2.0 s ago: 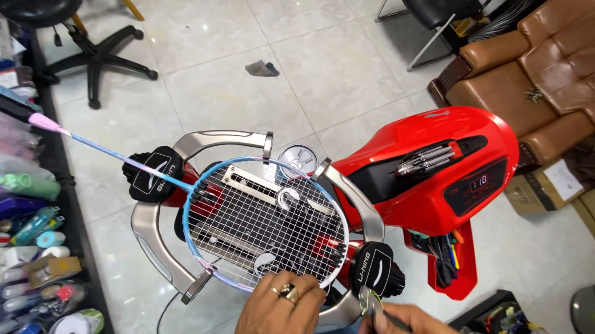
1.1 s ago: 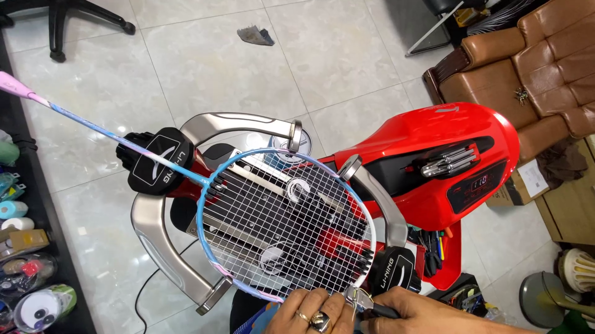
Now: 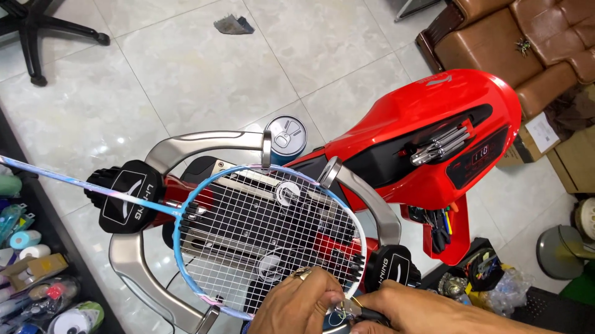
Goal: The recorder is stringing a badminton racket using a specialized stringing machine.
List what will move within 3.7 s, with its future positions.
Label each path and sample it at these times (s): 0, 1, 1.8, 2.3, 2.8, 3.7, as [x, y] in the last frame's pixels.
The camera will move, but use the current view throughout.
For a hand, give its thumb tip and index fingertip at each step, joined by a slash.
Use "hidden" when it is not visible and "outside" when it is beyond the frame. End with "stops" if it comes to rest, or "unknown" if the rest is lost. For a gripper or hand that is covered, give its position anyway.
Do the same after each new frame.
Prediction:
blue and pink badminton racket: [270, 241] [271, 242] [271, 242] [264, 244] [265, 244] [282, 243]
black-handled metal starting clamp: [355, 312] [355, 312] [367, 317] [363, 315] [360, 315] [357, 308]
thin white string tail: [346, 304] [341, 305] hidden hidden hidden [343, 317]
left hand: [336, 291]/[330, 301] [332, 280]/[326, 294] [286, 272]/[293, 282] [302, 322]/[315, 303] [308, 324]/[317, 303] [336, 319]/[336, 307]
right hand: outside/[362, 327] outside outside [347, 333]/outside outside [353, 332]/outside

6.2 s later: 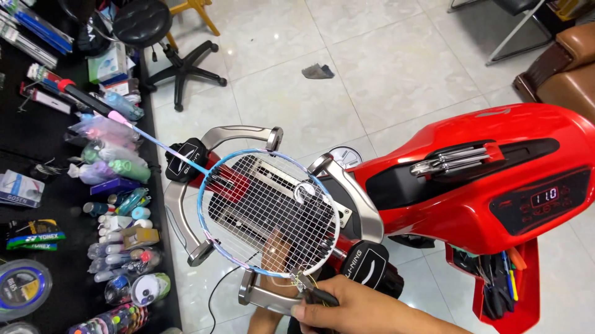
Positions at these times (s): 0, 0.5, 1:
black-handled metal starting clamp: [310, 290] [334, 299] [323, 300]
thin white string tail: [290, 281] [317, 284] [307, 280]
right hand: [297, 311]/[310, 329] [318, 310]/[325, 332] [304, 314]/[316, 330]

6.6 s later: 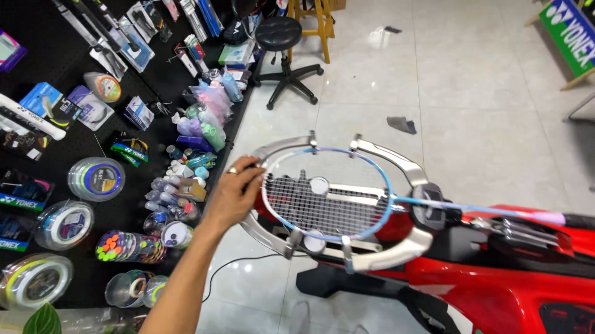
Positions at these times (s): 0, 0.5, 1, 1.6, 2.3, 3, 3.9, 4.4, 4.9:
blue and pink badminton racket: [327, 195] [346, 203] [348, 203] [346, 207] [346, 207] [346, 207] [341, 197] [330, 189] [330, 189]
silver-armed racket mounting turntable: [335, 206] [354, 215] [356, 215] [351, 215] [351, 215] [351, 215] [350, 205] [340, 204] [340, 204]
orange-handled cutting pliers: hidden hidden [393, 249] [361, 194] [333, 229] [325, 221] [369, 188] [327, 164] [325, 164]
thin white string tail: hidden hidden hidden hidden [281, 153] [292, 147] [308, 138] [316, 133] [320, 136]
left hand: [260, 178]/[262, 169] [262, 177]/[267, 171] [282, 157]/[282, 159] [277, 184]/[280, 178] [277, 153]/[281, 156] [298, 148]/[296, 155] [296, 140]/[303, 135] [310, 133]/[314, 133] [311, 140]/[316, 138]

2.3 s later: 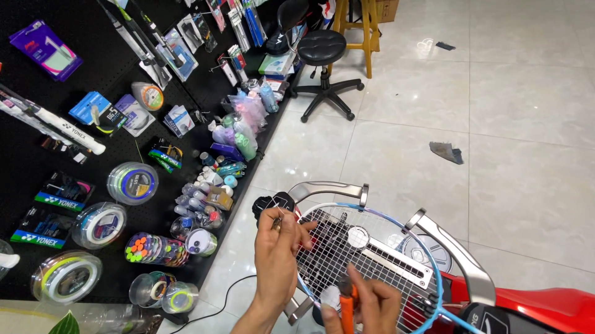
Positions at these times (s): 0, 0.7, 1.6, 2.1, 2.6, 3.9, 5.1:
blue and pink badminton racket: [364, 271] [364, 271] [361, 270] [348, 264] [348, 264] [348, 264] [343, 254]
silver-armed racket mounting turntable: [372, 271] [372, 271] [371, 273] [359, 273] [359, 273] [359, 273] [347, 258]
orange-handled cutting pliers: [347, 304] [337, 295] [402, 269] [358, 233] [356, 228] [351, 229] [462, 263]
thin white string tail: [296, 215] [310, 205] [329, 195] [340, 190] [343, 195] [342, 201] hidden
left hand: [292, 216]/[296, 219] [317, 207]/[314, 214] [315, 197]/[325, 191] [332, 189]/[337, 188] [332, 198]/[339, 195] [325, 206]/[330, 205] [387, 230]/[392, 225]
right hand: [331, 302]/[355, 268] [320, 290]/[346, 263] [393, 262]/[390, 250] [335, 236]/[354, 217] [333, 232]/[351, 210] [330, 238]/[338, 210] [445, 270]/[459, 246]

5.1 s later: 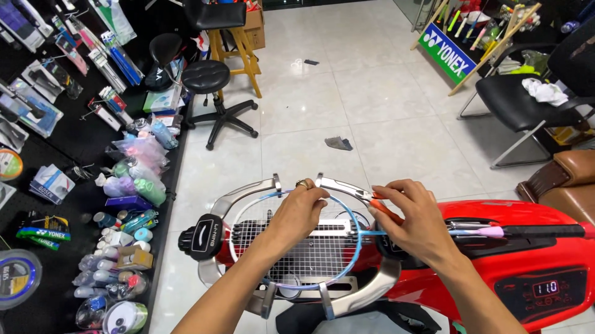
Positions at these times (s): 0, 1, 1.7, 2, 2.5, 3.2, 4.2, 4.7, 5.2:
blue and pink badminton racket: [296, 238] [281, 233] stops
orange-handled cutting pliers: [381, 207] outside outside outside stops
left hand: [324, 202]/[326, 197] outside outside outside outside outside outside outside outside
right hand: [373, 215]/[375, 193] outside outside outside outside outside outside outside outside

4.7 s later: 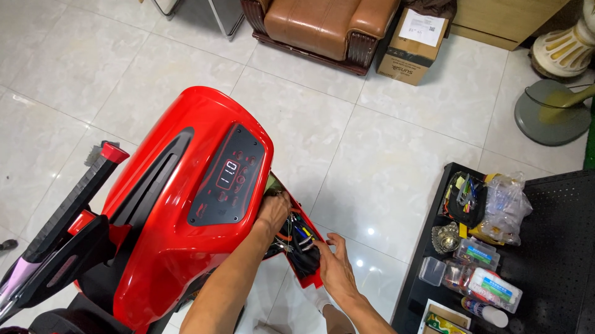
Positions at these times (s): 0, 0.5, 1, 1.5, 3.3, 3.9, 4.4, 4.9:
black T-handled string hook: hidden hidden hidden [273, 231] hidden outside outside outside
yellow sticky note: [272, 183] [272, 183] [278, 209] [279, 198] [274, 204] stops
left hand: [281, 211]/[283, 198] [280, 222]/[280, 207] [273, 241]/[272, 222] [267, 240]/[266, 229] unknown
right hand: [324, 258]/[315, 243] [322, 260]/[313, 244] [302, 235]/[298, 218] [294, 209]/[285, 204] [278, 249]/[275, 228] outside outside outside

